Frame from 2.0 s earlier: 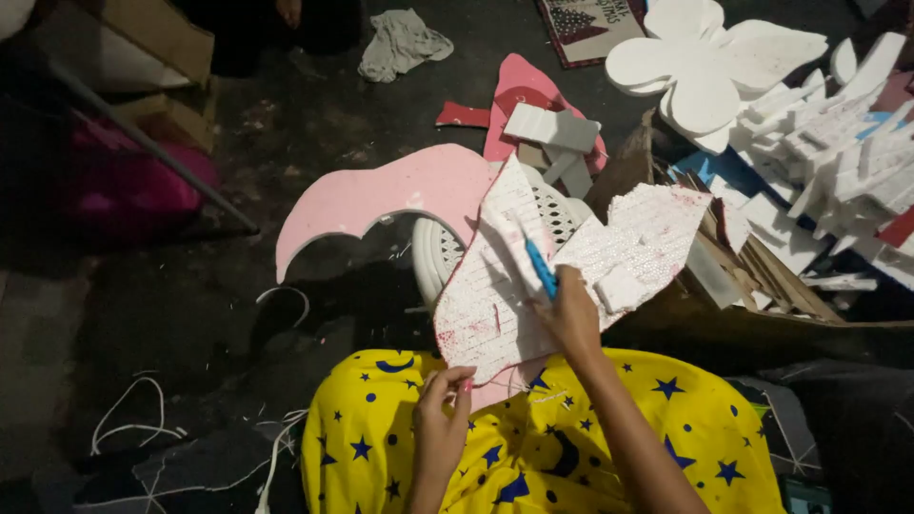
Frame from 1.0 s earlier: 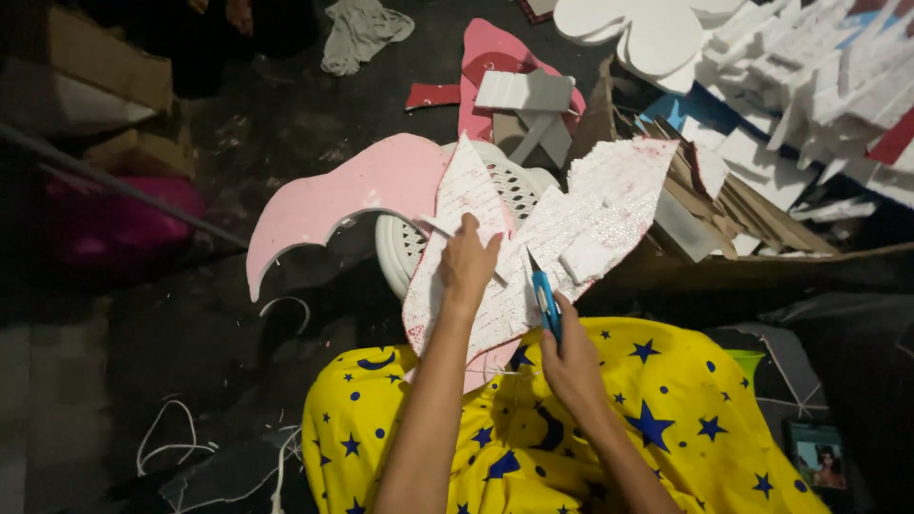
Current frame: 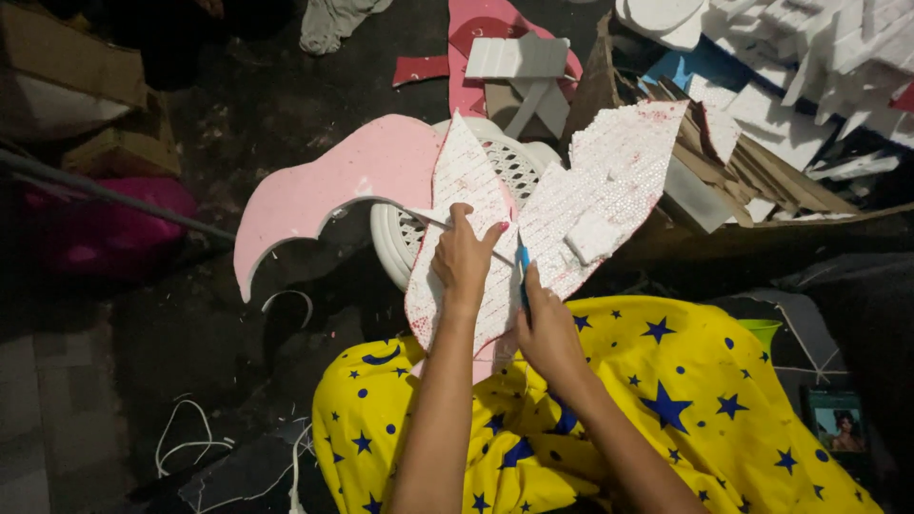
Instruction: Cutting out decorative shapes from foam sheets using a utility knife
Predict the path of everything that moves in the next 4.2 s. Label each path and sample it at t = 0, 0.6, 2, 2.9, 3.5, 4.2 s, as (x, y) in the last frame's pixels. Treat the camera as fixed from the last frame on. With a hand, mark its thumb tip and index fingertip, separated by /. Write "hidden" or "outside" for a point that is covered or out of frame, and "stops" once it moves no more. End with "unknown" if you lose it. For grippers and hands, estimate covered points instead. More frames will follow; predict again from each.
blue utility knife: (524, 268) (527, 274) (552, 200) (544, 221) (549, 225) (550, 211)
narrow white foam strip: (456, 233) (459, 229) (470, 228) (454, 231) (445, 235) (439, 225)
left hand: (505, 224)/(470, 214) (508, 224)/(474, 212) (489, 223)/(468, 220) (474, 220)/(452, 214) (468, 218)/(444, 213) (495, 247)/(452, 215)
right hand: (521, 312)/(531, 266) (525, 316)/(535, 273) (520, 239)/(523, 236) (524, 263)/(522, 258) (526, 270)/(520, 265) (525, 246)/(524, 246)

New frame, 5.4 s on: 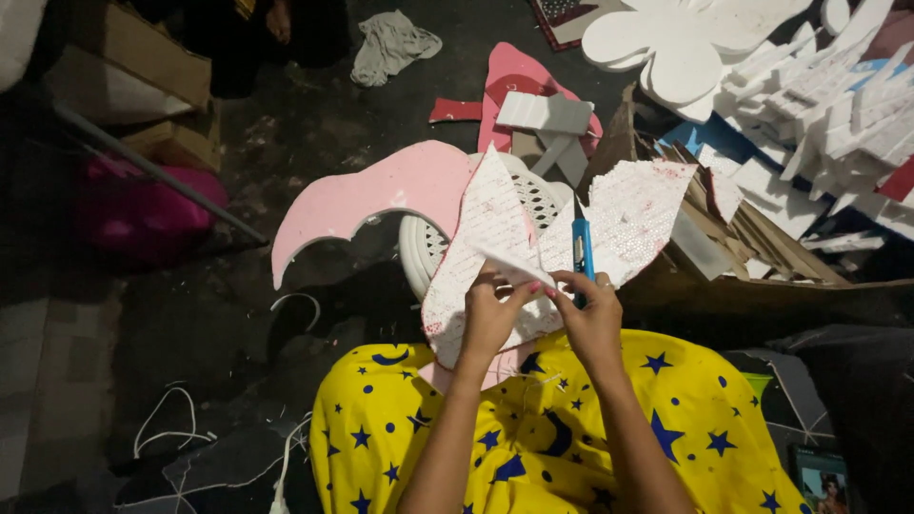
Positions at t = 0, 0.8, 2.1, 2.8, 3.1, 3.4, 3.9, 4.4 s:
blue utility knife: (583, 246) (551, 303) (547, 307) (536, 313) (535, 306) (530, 309) (532, 315) (527, 320)
narrow white foam strip: (513, 264) (478, 281) (480, 286) (467, 289) stops
left hand: (541, 290)/(515, 272) (514, 281)/(500, 269) (514, 285)/(505, 273) (508, 286)/(503, 275) stops
right hand: (548, 293)/(551, 277) (565, 329)/(564, 296) (563, 330)/(558, 299) (553, 332)/(545, 303) (549, 323)/(544, 292) (547, 326)/(539, 296) (551, 335)/(541, 302) (544, 347)/(538, 311)

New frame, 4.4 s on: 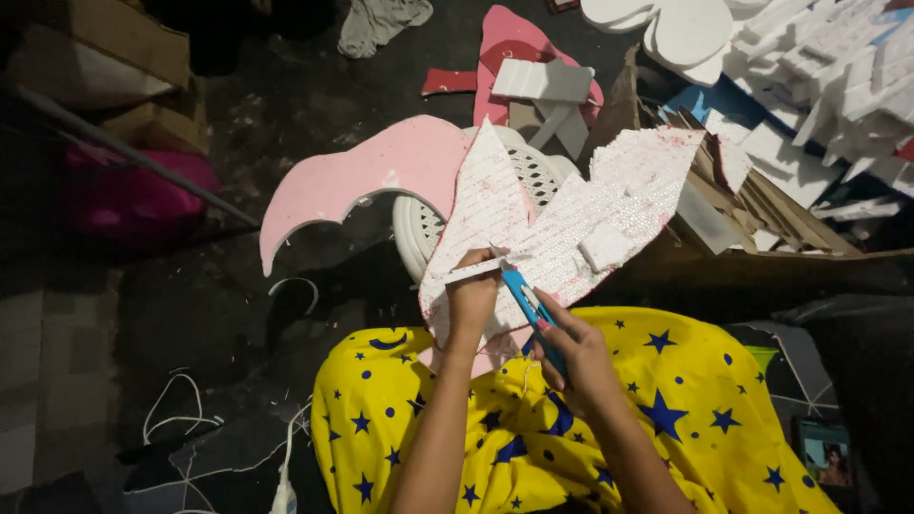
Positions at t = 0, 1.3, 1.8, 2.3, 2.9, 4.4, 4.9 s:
blue utility knife: (527, 303) (518, 295) (517, 303) (514, 294) (509, 292) (496, 287) (489, 306)
narrow white foam strip: (470, 271) (479, 263) (480, 262) (482, 257) (473, 249) (484, 241) (484, 255)
left hand: (506, 266)/(504, 257) (492, 259)/(506, 252) (487, 255)/(507, 247) (519, 266)/(504, 240) (486, 256)/(494, 242) (503, 252)/(501, 231) (494, 258)/(500, 232)
right hand: (545, 331)/(539, 293) (536, 319)/(521, 280) (535, 328)/(523, 292) (532, 319)/(520, 280) (523, 320)/(515, 275) (510, 316)/(503, 272) (505, 336)/(496, 289)

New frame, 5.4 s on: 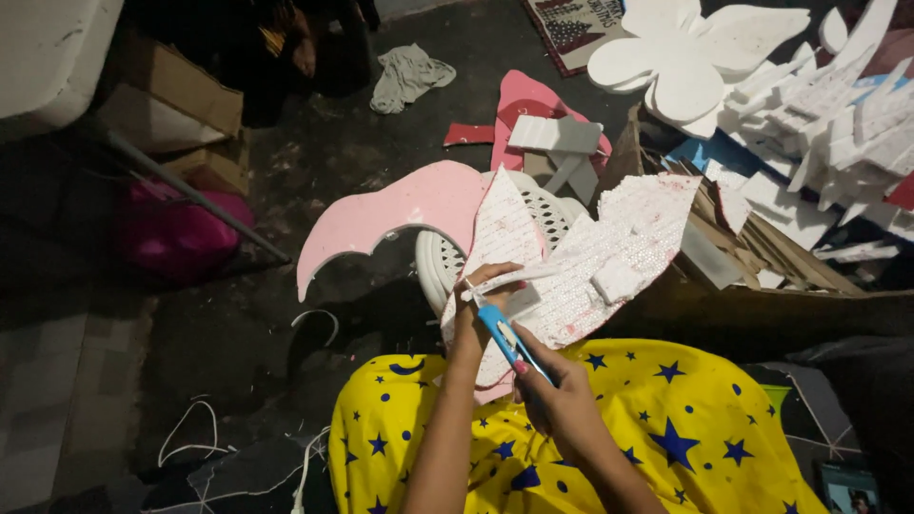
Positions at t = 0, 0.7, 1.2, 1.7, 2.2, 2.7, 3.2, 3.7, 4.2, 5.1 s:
blue utility knife: (504, 337) (506, 329) (500, 332) (576, 282) (557, 304) (551, 310) (547, 310) (532, 317) (539, 308) (536, 306)
narrow white foam strip: (501, 288) (506, 283) (502, 287) (497, 270) (493, 254) (505, 289) (495, 300) (520, 277) stops
left hand: (519, 293)/(518, 269) (522, 284)/(520, 276) (526, 288)/(521, 279) (513, 279)/(493, 268) (502, 288)/(488, 261) (495, 305)/(496, 279) (489, 323)/(477, 309) (505, 303)/(497, 290) (512, 303)/(500, 292) (511, 304)/(502, 295)
right hand: (517, 364)/(510, 325) (521, 355)/(513, 320) (515, 356)/(503, 321) (588, 290)/(575, 272) (569, 303)/(558, 292) (557, 331)/(561, 304) (553, 332)/(558, 306) (549, 345)/(548, 314) (550, 335)/(551, 306) (552, 326)/(550, 301)

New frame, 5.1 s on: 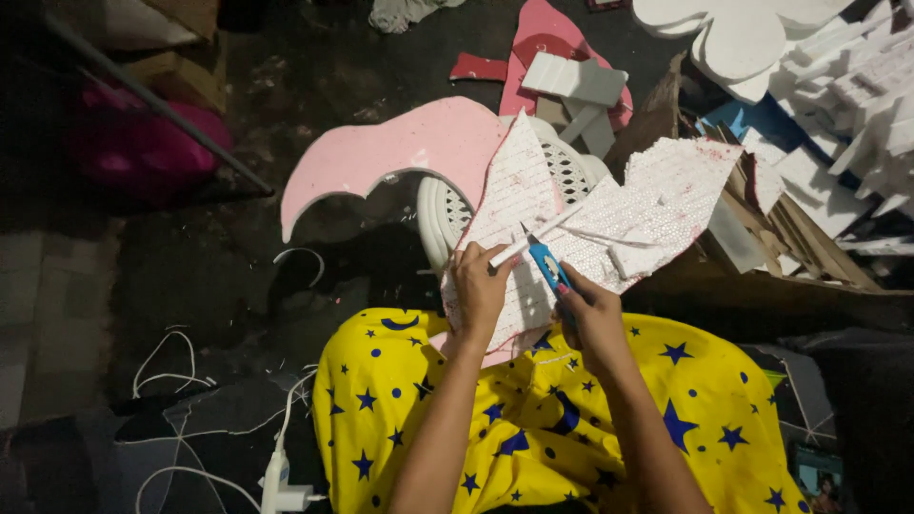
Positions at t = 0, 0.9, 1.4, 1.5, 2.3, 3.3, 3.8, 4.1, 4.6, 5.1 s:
blue utility knife: (548, 267) (544, 282) (539, 287) (537, 283) (528, 288) (515, 294) (579, 268) (549, 277) (531, 272) (526, 271)
left hand: (518, 261)/(509, 251) (517, 266)/(508, 254) (515, 261)/(510, 254) (515, 265)/(509, 254) (513, 267)/(504, 253) (513, 260)/(505, 255) (510, 267)/(503, 252) (500, 270)/(491, 252) (512, 258)/(503, 243) (507, 258)/(504, 245)
right hand: (565, 290)/(564, 262) (560, 307)/(559, 280) (555, 314)/(555, 286) (553, 308)/(552, 280) (544, 309)/(540, 279) (532, 322)/(528, 292) (585, 298)/(593, 266) (560, 314)/(560, 278) (542, 322)/(541, 281) (537, 319)/(538, 281)

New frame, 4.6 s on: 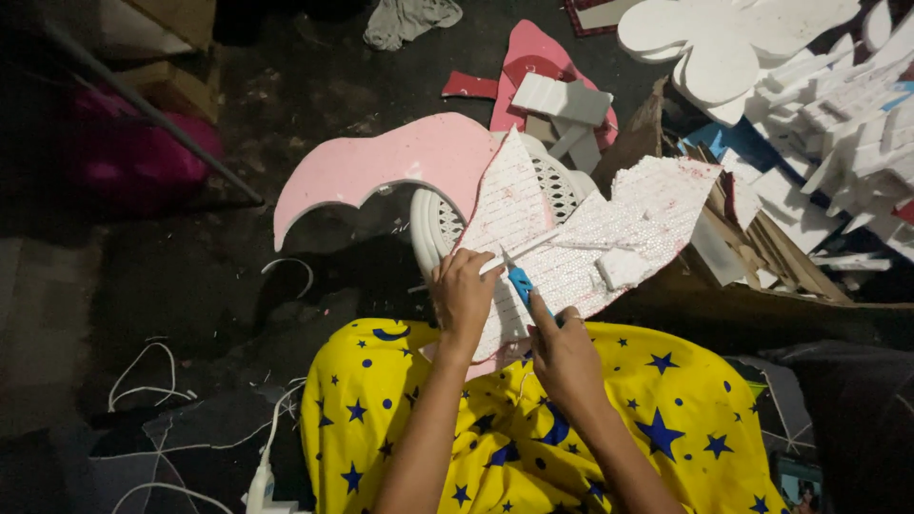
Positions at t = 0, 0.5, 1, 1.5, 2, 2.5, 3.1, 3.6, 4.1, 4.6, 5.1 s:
blue utility knife: (521, 284) (517, 283) (522, 280) (529, 279) (536, 280) (534, 273) (539, 276) (539, 272) (543, 274) (543, 269) (550, 269)
narrow white foam strip: (518, 251) (522, 249) (521, 250) (522, 251) (524, 251) (522, 248) (533, 244) stops
right hand: (533, 333)/(531, 293) (528, 330)/(529, 293) (530, 325)/(535, 287) (538, 322)/(542, 287) (545, 323)/(549, 287) (545, 316)/(546, 278) (549, 323)/(548, 280) (546, 314)/(550, 277) (552, 314)/(555, 277) (553, 309)/(556, 276) (559, 336)/(564, 277)

